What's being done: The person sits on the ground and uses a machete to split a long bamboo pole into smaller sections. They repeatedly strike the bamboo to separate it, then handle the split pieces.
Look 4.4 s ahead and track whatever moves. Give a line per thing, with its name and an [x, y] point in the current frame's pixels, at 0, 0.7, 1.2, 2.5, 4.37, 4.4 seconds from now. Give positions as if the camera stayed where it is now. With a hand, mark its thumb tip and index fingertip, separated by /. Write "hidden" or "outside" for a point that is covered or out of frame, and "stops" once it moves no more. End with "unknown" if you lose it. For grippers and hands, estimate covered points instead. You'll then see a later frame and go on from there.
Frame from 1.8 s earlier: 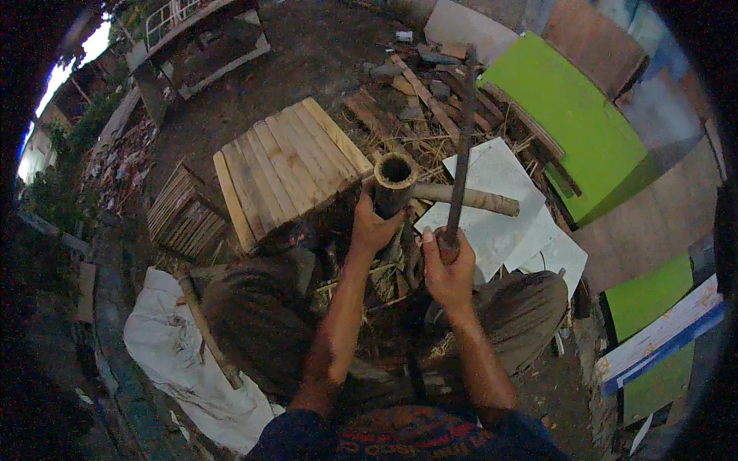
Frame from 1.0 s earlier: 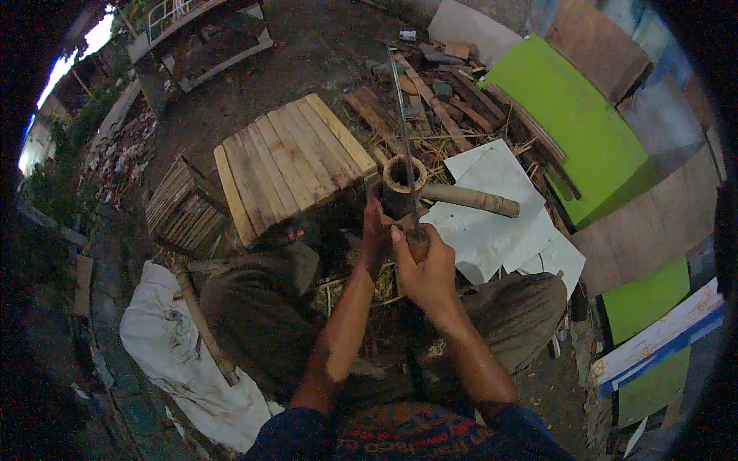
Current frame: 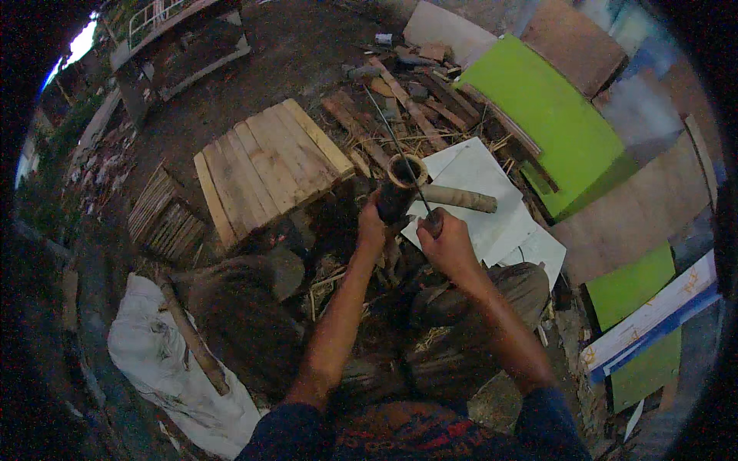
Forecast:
machete: [405, 161] [402, 175] [412, 173] [484, 91] [361, 163] [335, 162]
bamboo pole: [397, 196] [392, 197] [402, 200] [389, 201] [360, 197] [336, 196]
left hand: [410, 219]/[386, 192] [395, 219]/[382, 196] [407, 231]/[390, 202] [405, 230]/[391, 190] [357, 200]/[345, 183] [368, 204]/[357, 186]
right hand: [419, 225]/[430, 226] [405, 235]/[409, 233] [422, 238]/[430, 237] [438, 195]/[447, 205] [374, 233]/[377, 237] [387, 233]/[389, 239]

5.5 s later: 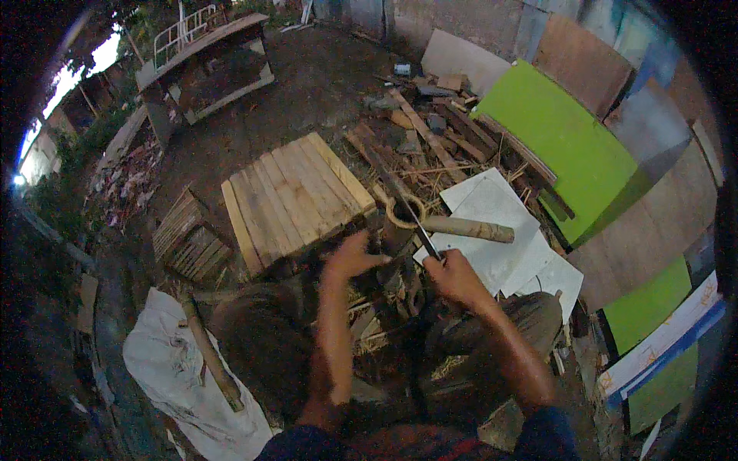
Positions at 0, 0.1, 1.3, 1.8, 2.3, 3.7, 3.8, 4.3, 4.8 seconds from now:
machete: [411, 213] [418, 211] [412, 192] [409, 190] [396, 230] [403, 249] [397, 272] [399, 270] [374, 302]
bamboo pole: [399, 230] [407, 229] [390, 219] [387, 206] [385, 239] [395, 253] [389, 273] [399, 272] [367, 305]
left hand: [381, 245]/[371, 226] [369, 224]/[360, 213] [350, 153]/[338, 167] [362, 133]/[346, 148] [356, 190]/[347, 200] [350, 194]/[339, 205] [356, 221]/[350, 227] [379, 225]/[372, 227] [385, 235]/[373, 235]
right hand: [422, 257]/[435, 272] [432, 255]/[444, 269] [442, 228]/[469, 219] [440, 221]/[464, 217] [423, 256]/[438, 248] [435, 271]/[445, 263] [430, 284]/[438, 275] [421, 317]/[426, 305] [378, 342]/[379, 353]

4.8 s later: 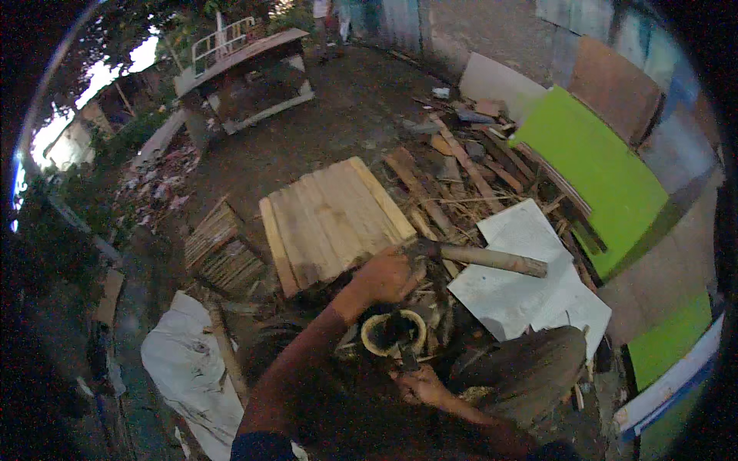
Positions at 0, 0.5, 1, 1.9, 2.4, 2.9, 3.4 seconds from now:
machete: [400, 328] [407, 272] [394, 284] [424, 294] [426, 282] [405, 286] [403, 283]
bamboo pole: [393, 331] [403, 273] [398, 284] [387, 285] [292, 199] [304, 154] [312, 146]
bamboo half with dark end: hidden [431, 270] [417, 279] [488, 309] stops
left hand: [416, 263]/[403, 263] [401, 263]/[393, 248] [394, 274]/[396, 255] [320, 254]/[343, 235] [155, 158]/[204, 110] [196, 85]/[248, 58] [223, 66]/[280, 43]
right hand: [401, 367]/[401, 377] [406, 327]/[415, 326] [404, 336]/[416, 330] [411, 338]/[419, 341] [416, 329]/[422, 329] [412, 331]/[412, 334] [414, 329]/[410, 337]

